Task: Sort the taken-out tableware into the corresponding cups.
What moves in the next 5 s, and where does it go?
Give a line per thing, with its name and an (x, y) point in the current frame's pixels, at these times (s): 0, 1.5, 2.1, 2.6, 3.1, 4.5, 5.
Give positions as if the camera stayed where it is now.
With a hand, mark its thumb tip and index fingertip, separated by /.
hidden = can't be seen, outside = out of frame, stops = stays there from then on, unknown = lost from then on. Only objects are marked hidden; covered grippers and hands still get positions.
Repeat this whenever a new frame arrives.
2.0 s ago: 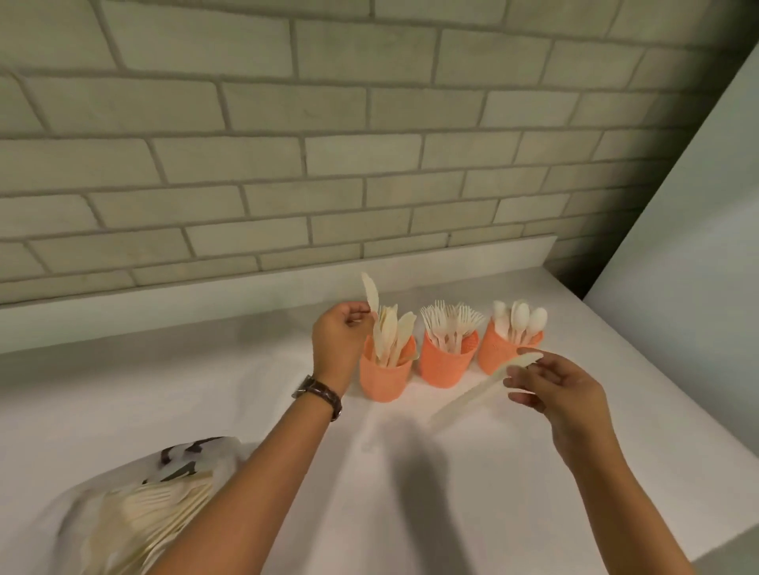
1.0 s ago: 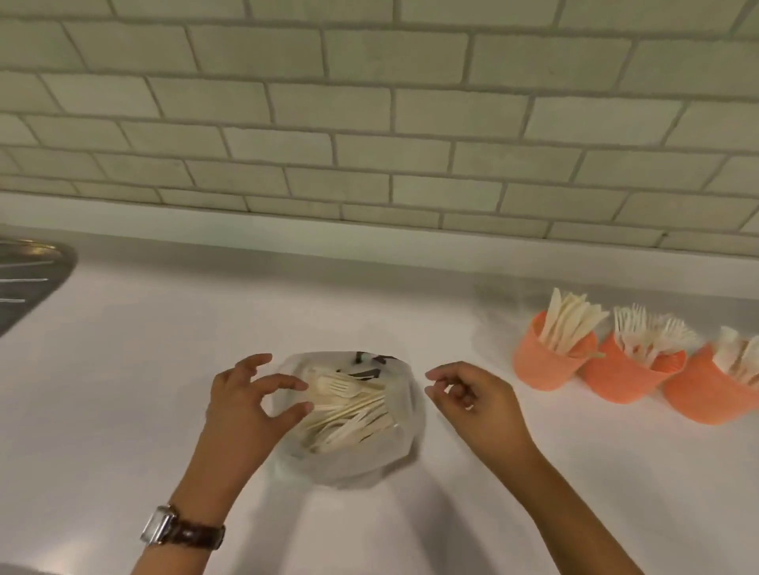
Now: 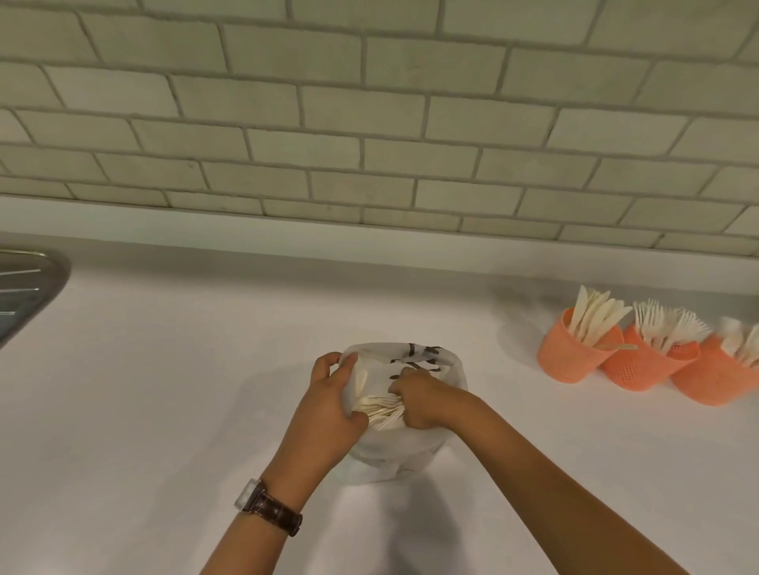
translucent plastic bag: (397, 411) (386, 418) (378, 416) (388, 415) (386, 422) (363, 408) (363, 408)
bunch of cream plastic knives: hidden (395, 409) (402, 375) (438, 335) (446, 347) (494, 369) (472, 352)
white plastic fork: hidden hidden hidden (448, 344) (456, 347) (525, 380) (524, 388)
left hand: (361, 410)/(355, 349) (350, 413)/(341, 355) (333, 409)/(325, 357) (348, 411)/(339, 351) (356, 410)/(344, 354) (508, 341)/(507, 338) (489, 322)/(498, 323)
right hand: (409, 410)/(397, 405) (415, 410)/(398, 413) (400, 396)/(396, 390) (421, 333)/(402, 345) (441, 311)/(428, 324) (472, 376)/(440, 395) (502, 350)/(433, 368)

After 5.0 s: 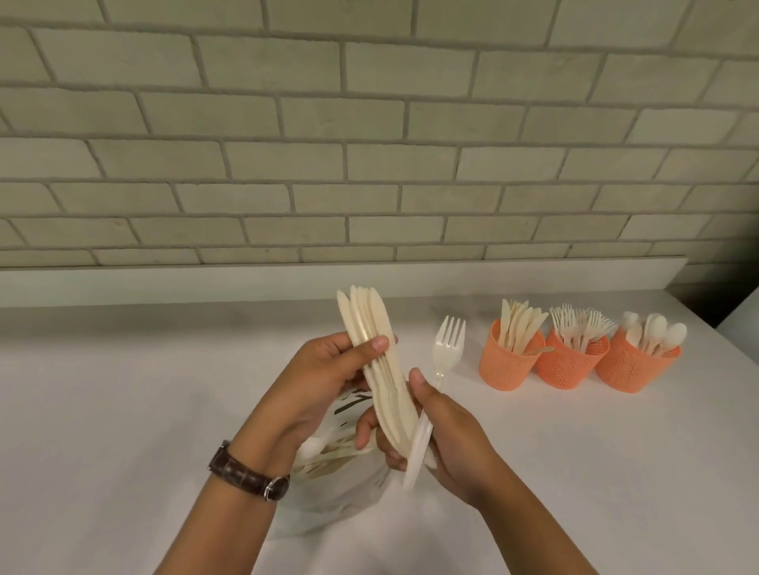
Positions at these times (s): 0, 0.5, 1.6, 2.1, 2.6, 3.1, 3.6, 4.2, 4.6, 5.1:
bunch of cream plastic knives: (382, 373) (399, 365) (445, 392) (548, 405) (680, 402) (712, 378) (704, 386) (697, 386) (677, 391) (641, 394)
white plastic fork: (432, 401) (458, 409) (476, 419) (589, 426) (745, 414) outside (741, 396) (745, 400) (723, 405) (694, 390)
left hand: (390, 344)/(403, 343) (406, 347)/(422, 339) (419, 396)/(428, 388) (544, 394)/(559, 416) (669, 397)/(682, 402) (722, 381)/(733, 374) (720, 380)/(736, 386) (694, 383)/(708, 374) (687, 392)/(691, 379) (664, 387)/(662, 389)
right hand: (407, 368)/(352, 394) (431, 379)/(385, 395) (435, 394)/(418, 413) (562, 402)/(531, 436) (696, 415)/(691, 428) (745, 384)/(700, 385) (724, 384)/(695, 398) (727, 382)/(706, 374) (700, 396)/(684, 394) (668, 394)/(680, 377)

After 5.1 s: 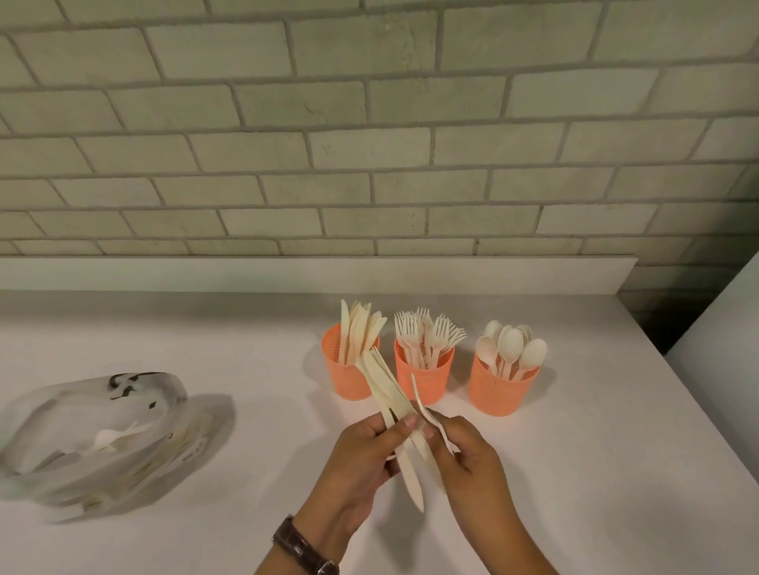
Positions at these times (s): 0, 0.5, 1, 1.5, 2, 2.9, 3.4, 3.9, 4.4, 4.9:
translucent plastic bag: (97, 439) (97, 439) (97, 439) (97, 439) (97, 439) (97, 439) (111, 447) (85, 449) (103, 448) (97, 450)
bunch of cream plastic knives: (397, 421) (317, 298) (353, 333) stops
white plastic fork: (436, 424) (435, 389) (471, 405) (511, 361) (525, 319) hidden hidden hidden hidden hidden
bunch of mixed plastic cutlery: hidden hidden hidden hidden hidden hidden (71, 453) (96, 462) (129, 457) (118, 459)
left hand: (417, 416)/(429, 418) (326, 302)/(337, 304) (353, 351)/(335, 333) (340, 382)/(350, 376) (379, 403)/(392, 399) (62, 421)/(66, 410) (24, 483)/(38, 404) (23, 496)/outside (34, 492)/(34, 401) (35, 488)/(30, 397)
right hand: (421, 425)/(405, 406) (424, 390)/(409, 375) (474, 399)/(454, 394) (503, 362)/(505, 356) (520, 324)/(522, 322) (226, 415)/(222, 409) (70, 458)/(99, 418) (118, 449)/(133, 430) (146, 459)/(148, 433) (125, 474)/(133, 441)

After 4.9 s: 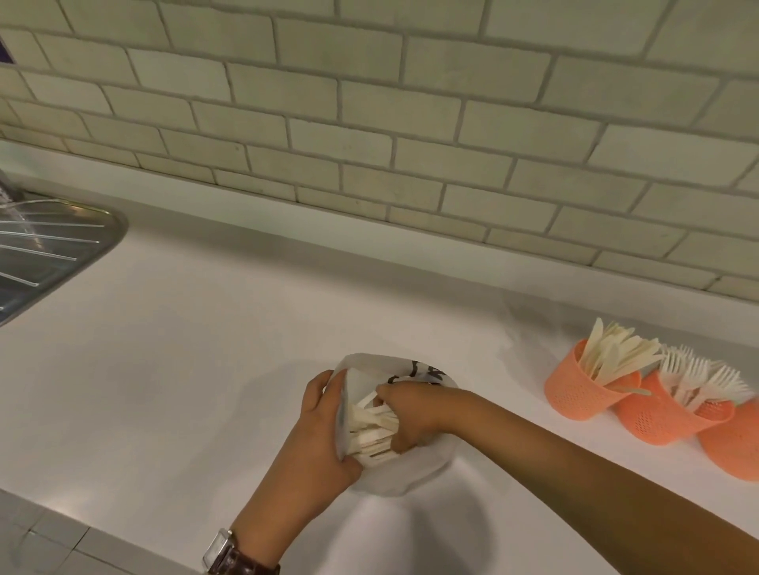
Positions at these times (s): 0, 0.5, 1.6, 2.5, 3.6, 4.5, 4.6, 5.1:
translucent plastic bag: (394, 424) (379, 421) (380, 417) (428, 449) stops
bunch of mixed plastic cutlery: (376, 429) (368, 422) (409, 394) (469, 354) (515, 353) (508, 309) (508, 307) (490, 303)
white plastic spoon: hidden (360, 412) (403, 386) (400, 293) (399, 298) (477, 298) (487, 294) (468, 286)
white plastic fork: hidden hidden hidden hidden hidden (470, 381) (475, 377) (468, 363)
left hand: (360, 454)/(350, 360) (331, 457)/(324, 362) (333, 425)/(333, 346) (323, 378)/(332, 330) (403, 293)/(401, 276) (438, 321)/(474, 301) (443, 326)/(474, 310) (441, 328)/(446, 330)
right hand: (392, 448)/(382, 412) (396, 423)/(391, 413) (438, 384)/(423, 375) (439, 370)/(452, 390) (483, 360)/(475, 373) (446, 324)/(447, 309) (449, 318)/(453, 308) (444, 298)/(445, 299)

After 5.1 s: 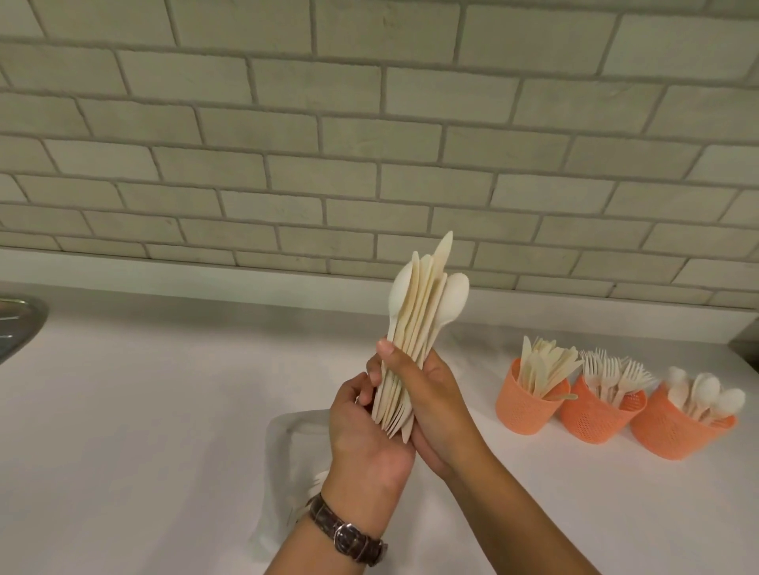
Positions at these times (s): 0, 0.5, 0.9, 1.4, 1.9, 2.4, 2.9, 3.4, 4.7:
bunch of mixed plastic cutlery: (415, 344) (424, 349) (404, 359) (407, 368) (407, 376) (407, 379) (402, 359) (448, 372) outside
white plastic spoon: (393, 332) (409, 327) (392, 314) (393, 328) (391, 339) (389, 352) (370, 353) (425, 357) (746, 450)
white plastic fork: (402, 403) (395, 402) (391, 401) (389, 387) (390, 348) (401, 373) (390, 370) (437, 365) outside
left hand: (380, 373)/(382, 375) (411, 372)/(417, 365) (421, 353)/(409, 348) (394, 349)/(397, 346) (383, 356)/(394, 347) (389, 390)/(390, 405) (361, 372)/(383, 347) (389, 377)/(416, 365) outside
right hand: (372, 347)/(375, 346) (399, 342)/(384, 344) (379, 375)/(363, 340) (396, 360)/(361, 353) (399, 369)/(370, 369) (378, 381)/(364, 367) (350, 387)/(366, 354) (412, 374)/(411, 378) outside/(756, 488)

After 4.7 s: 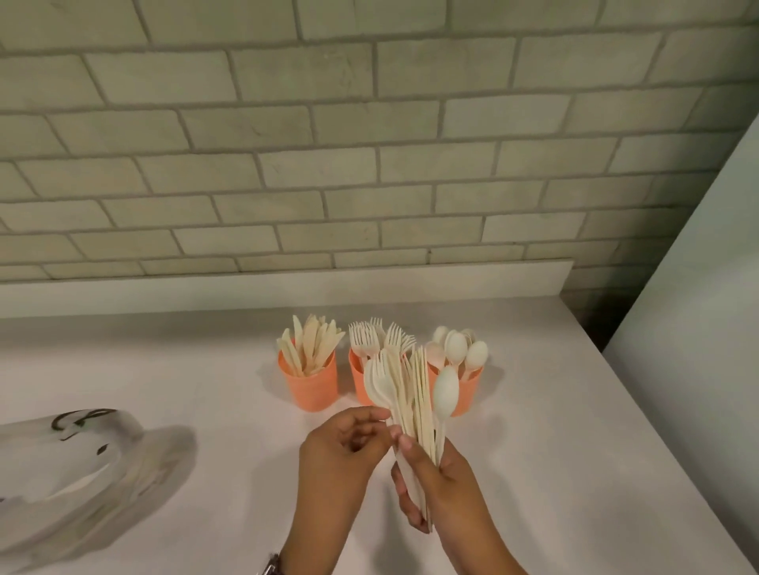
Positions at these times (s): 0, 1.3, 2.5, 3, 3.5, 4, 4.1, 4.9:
bunch of mixed plastic cutlery: (420, 427) (460, 398) (522, 404) (479, 399) (427, 404) (437, 399) (436, 398) (431, 408)
white plastic spoon: (382, 403) (438, 378) (444, 345) hidden hidden hidden hidden hidden
white plastic fork: (396, 424) (385, 354) hidden hidden hidden hidden hidden hidden
cream plastic knife: hidden hidden (503, 381) (454, 386) (385, 401) (261, 315) (275, 326) (275, 346)
left hand: (397, 431)/(392, 416) (378, 362)/(379, 353) (446, 341)/(444, 338) (443, 378)/(444, 384) (395, 393)/(402, 405) (269, 319)/(280, 327) (279, 333)/(285, 348) (408, 393)/(409, 397)
right hand: (400, 431)/(390, 438) (435, 404)/(434, 413) (493, 403)/(487, 415) (440, 411)/(447, 416) (396, 415)/(392, 425) (407, 407)/(408, 410) (404, 405)/(407, 411) (397, 421)/(393, 432)

